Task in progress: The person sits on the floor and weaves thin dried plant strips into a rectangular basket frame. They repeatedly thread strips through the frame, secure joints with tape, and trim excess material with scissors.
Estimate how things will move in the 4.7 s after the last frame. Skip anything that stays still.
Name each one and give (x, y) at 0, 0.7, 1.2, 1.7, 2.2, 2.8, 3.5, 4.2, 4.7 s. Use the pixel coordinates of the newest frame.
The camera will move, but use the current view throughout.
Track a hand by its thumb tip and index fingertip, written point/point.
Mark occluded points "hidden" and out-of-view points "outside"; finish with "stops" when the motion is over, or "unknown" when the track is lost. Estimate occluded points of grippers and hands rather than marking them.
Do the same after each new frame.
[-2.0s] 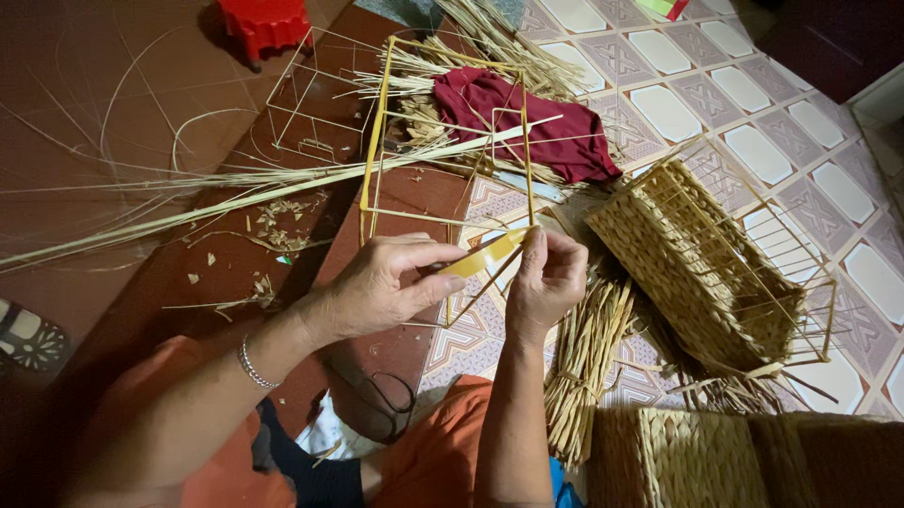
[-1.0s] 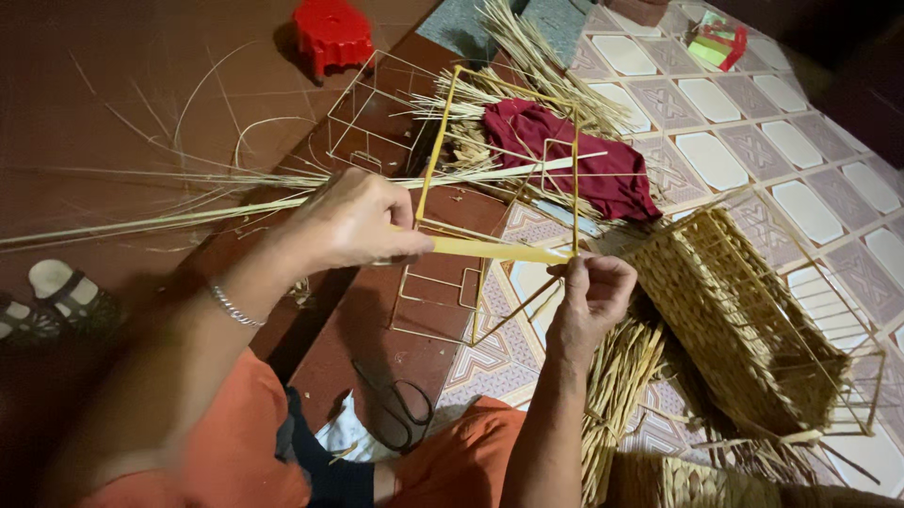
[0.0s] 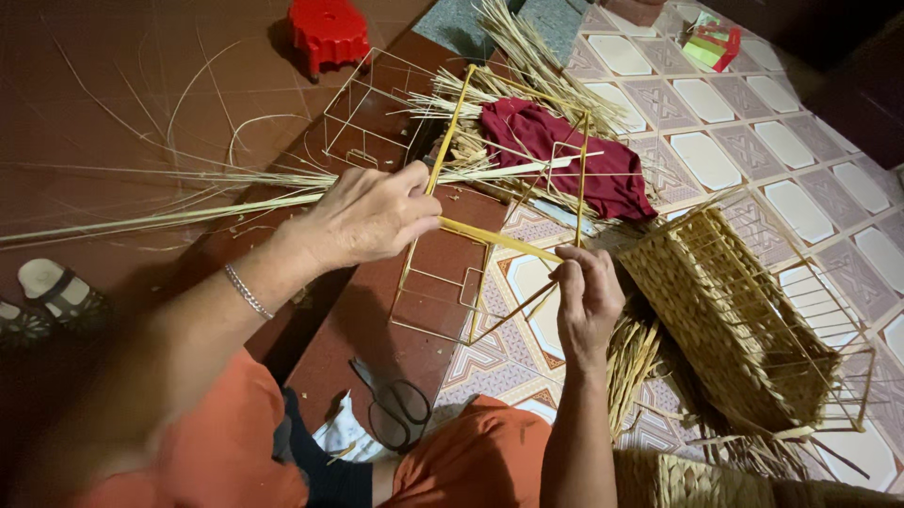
rectangular wire basket frame with yellow taped edges: (494, 200) (492, 208) (494, 214) (493, 211) (495, 214) (488, 206) (490, 208) (469, 203) (469, 203)
left hand: (429, 222)/(421, 219) (464, 249)/(459, 242) (473, 257)/(458, 256) (473, 261)/(461, 255) (475, 259)/(475, 255) (452, 268)/(446, 270) (476, 269)/(460, 264) (435, 271)/(437, 255) (436, 266)/(430, 263)
right hand: (569, 261)/(563, 251) (582, 243)/(583, 260) (584, 274)/(573, 267) (565, 259)/(552, 246) (494, 262)/(479, 245) (592, 269)/(566, 251) (382, 421)/(388, 393) (396, 404)/(405, 394) (406, 411)/(408, 383)

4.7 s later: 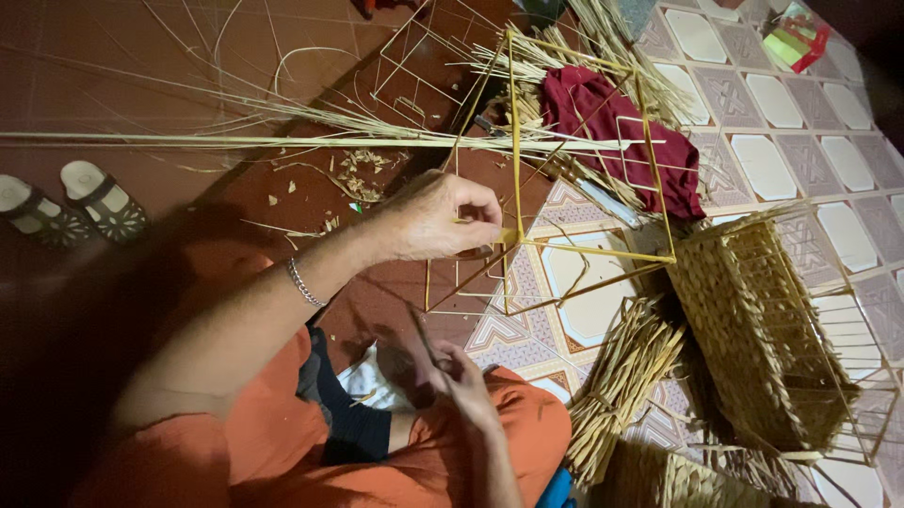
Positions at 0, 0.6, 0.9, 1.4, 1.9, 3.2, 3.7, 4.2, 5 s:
roll of yellow tape: hidden (484, 251) (482, 250) (447, 219) (482, 288) (477, 285) (469, 235) (441, 169) (453, 143)
black scissors: (435, 356) (513, 318) (516, 304) (484, 337) (422, 352) (425, 365) stops
left hand: (497, 236)/(489, 231) (501, 242)/(495, 240) (498, 244)/(493, 241) (467, 219)/(457, 222) (491, 283)/(487, 277) (494, 289)/(492, 283) (432, 288)/(472, 235) (459, 141)/(472, 116) (494, 124)/(500, 129)
right hand: (428, 370)/(432, 344) (546, 353)/(496, 287) (536, 330)/(498, 274) (467, 345)/(473, 310) (404, 365)/(428, 333) (501, 296)/(515, 286) (550, 239)/(555, 245) (635, 152)/(637, 156) (609, 155)/(625, 153)

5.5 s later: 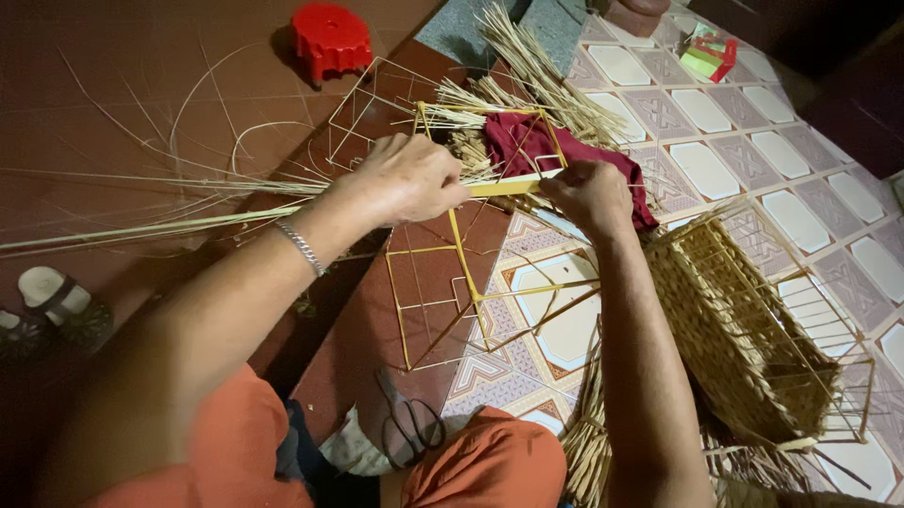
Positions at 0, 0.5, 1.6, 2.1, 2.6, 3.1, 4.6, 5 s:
roll of yellow tape: (384, 189) (375, 179) (410, 224) (413, 230) (416, 239) (430, 229) (437, 231) (440, 223)
black scissors: (408, 419) (408, 419) (408, 419) (408, 419) (408, 419) (408, 419) (510, 332) (473, 268)
left hand: (447, 190)/(427, 205) (457, 181)/(457, 182) (452, 186)/(450, 192) (461, 186)/(451, 195) (463, 192)/(463, 196) (468, 174)/(458, 186) (457, 203)/(454, 203) (456, 205)/(452, 204)
right hand: (542, 186)/(558, 179) (536, 186)/(532, 189) (499, 197)/(510, 187) (534, 197)/(533, 184) (531, 192)/(528, 176) (496, 375)/(493, 369) (495, 344)/(520, 301) (468, 298)/(491, 239)

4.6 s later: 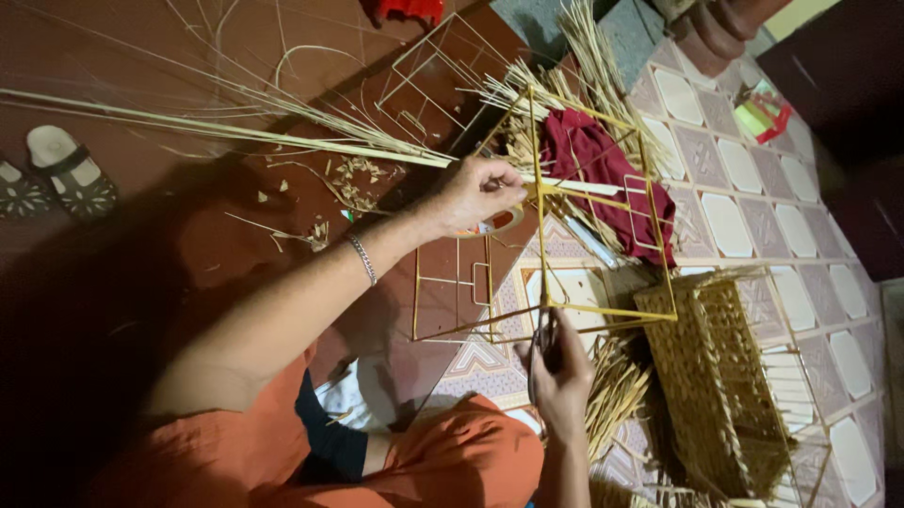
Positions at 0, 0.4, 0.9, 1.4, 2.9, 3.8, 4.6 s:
rectangular wire basket frame with yellow taped edges: (544, 226) (544, 226) (544, 226) (544, 226) (549, 229) (560, 244) (528, 243)
roll of yellow tape: (493, 217) (498, 210) (498, 212) (500, 216) (495, 246) (429, 307) (441, 295)
black scissors: (545, 339) (533, 266) (532, 265) (527, 264) (472, 419) (402, 366) (473, 383)
left hand: (523, 195)/(518, 195) (521, 198)/(517, 196) (516, 198)/(514, 195) (521, 198)/(516, 196) (537, 197)/(536, 203) (475, 316)/(466, 316) (482, 283)/(478, 277)
right hand: (519, 343)/(552, 309) (512, 293)/(553, 243) (512, 285)/(553, 241) (515, 274)/(543, 232) (444, 432)/(463, 403) (365, 388)/(380, 353) (482, 349)/(479, 343)

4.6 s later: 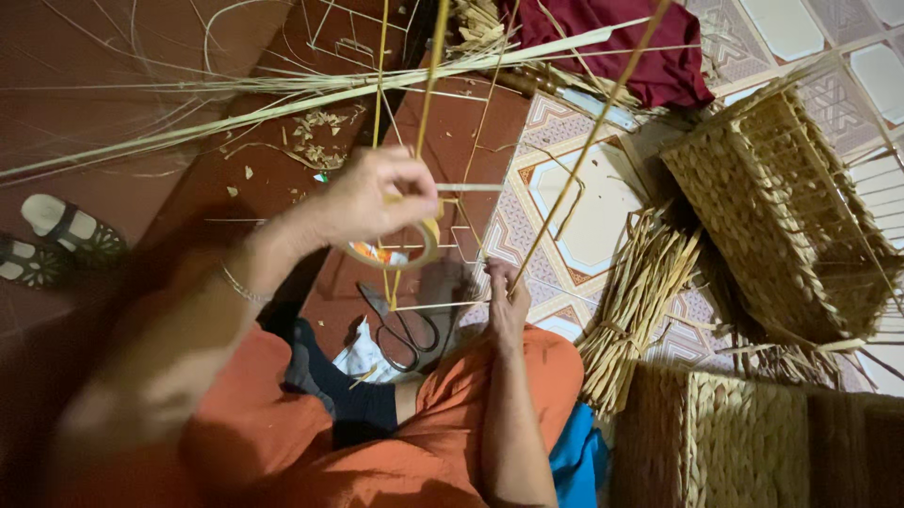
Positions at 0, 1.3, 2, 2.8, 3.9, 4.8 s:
roll of yellow tape: (393, 237) (446, 292) (439, 321) (458, 280) hidden (337, 231)
left hand: (434, 208)/(429, 203) (468, 286)/(469, 283) (460, 339)/(478, 292) (490, 292)/(502, 271) (405, 250)/(368, 233) (411, 247)/(405, 250)
right hand: (495, 269)/(492, 264) (538, 289)/(533, 281) (520, 311)/(517, 310) (548, 273)/(551, 275) (550, 268)/(563, 269) (538, 258)/(545, 260)

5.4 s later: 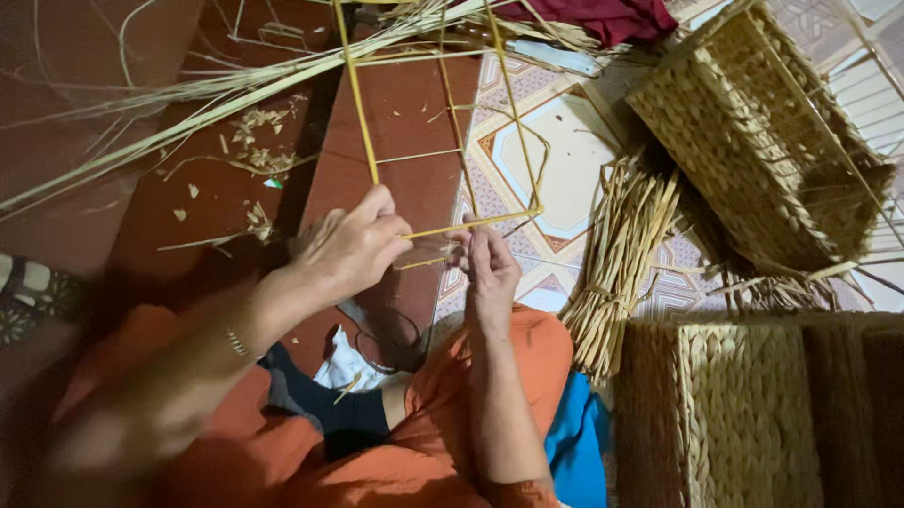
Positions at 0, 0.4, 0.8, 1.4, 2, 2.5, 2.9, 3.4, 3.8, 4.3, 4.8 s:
roll of yellow tape: (308, 247) (309, 240) (321, 235) hidden hidden hidden hidden (377, 267) (377, 268) (372, 269) (346, 279)
black scissors: (381, 334) (381, 334) (381, 334) (381, 334) (375, 331) (364, 327) (394, 345) (415, 313) (412, 298) (423, 281) (391, 326)
left hand: (406, 244)/(401, 238) (405, 241)/(398, 239) (397, 246)/(400, 247) (419, 241)/(399, 242) (411, 257)/(410, 215) (400, 235)/(399, 223) (402, 238)/(390, 230) (396, 243)/(387, 240) (400, 241)/(393, 237) (399, 243)/(392, 241) (378, 260)/(374, 255)
right hand: (482, 235)/(470, 222) (500, 220)/(491, 213) (536, 218)/(519, 201) (455, 223)/(430, 206) (373, 348)/(384, 318) (385, 335)/(393, 303) (413, 368)/(410, 329) (440, 311)/(427, 286) (430, 293)/(420, 265) (440, 275)/(424, 265) (383, 333)/(400, 290)

